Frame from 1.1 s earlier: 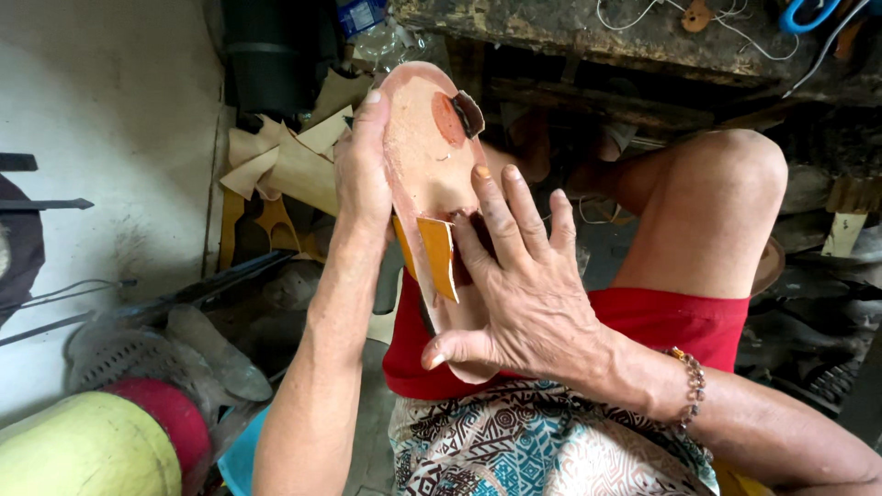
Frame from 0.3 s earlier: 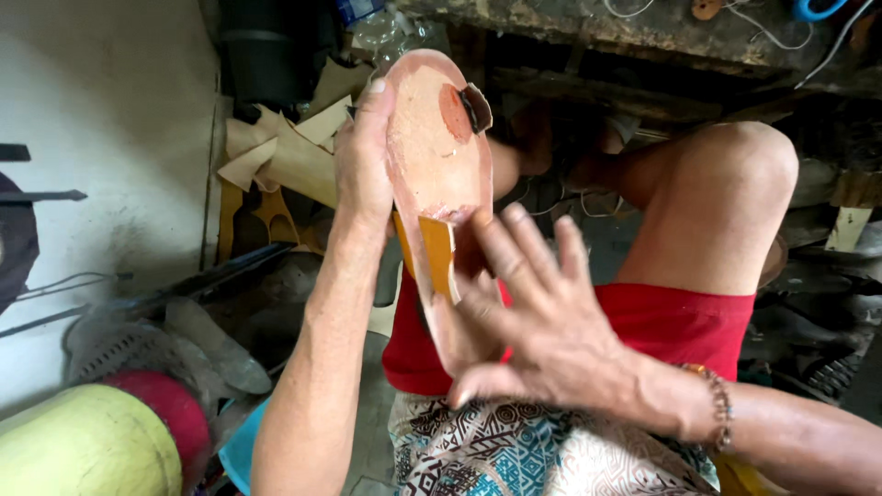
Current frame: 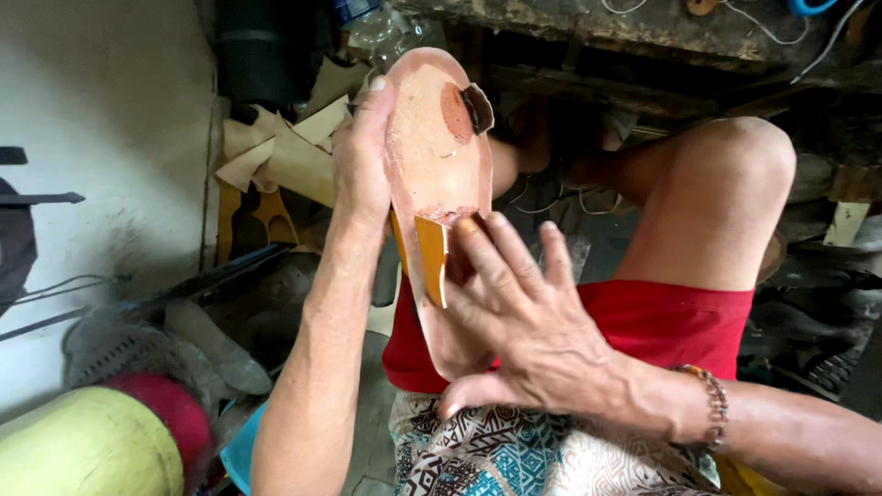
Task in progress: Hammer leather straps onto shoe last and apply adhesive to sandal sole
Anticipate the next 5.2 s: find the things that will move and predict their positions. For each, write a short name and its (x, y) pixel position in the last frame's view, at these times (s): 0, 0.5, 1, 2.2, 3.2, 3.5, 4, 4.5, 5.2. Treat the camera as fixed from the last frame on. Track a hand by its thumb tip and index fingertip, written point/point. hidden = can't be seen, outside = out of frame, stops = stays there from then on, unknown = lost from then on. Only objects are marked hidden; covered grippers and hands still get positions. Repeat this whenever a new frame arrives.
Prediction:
left hand: (381, 84)/(416, 93) (379, 85)/(413, 97) (376, 84)/(397, 101) (389, 78)/(405, 87) (381, 84)/(410, 102) (385, 83)/(407, 105) stops
right hand: (444, 417)/(439, 278) (453, 417)/(437, 276) (432, 356)/(472, 205) (461, 363)/(487, 233) (491, 379)/(471, 271) (467, 392)/(474, 256) (465, 392)/(482, 254) (485, 397)/(485, 274) (472, 422)/(464, 257)

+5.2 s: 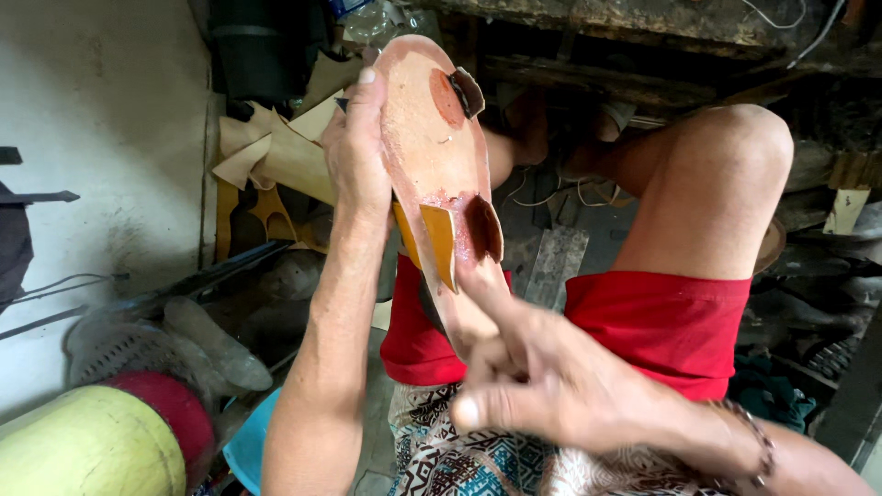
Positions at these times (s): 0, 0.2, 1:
right hand: (456, 414)/(450, 250) (436, 353)/(433, 198) (481, 363)/(476, 202)

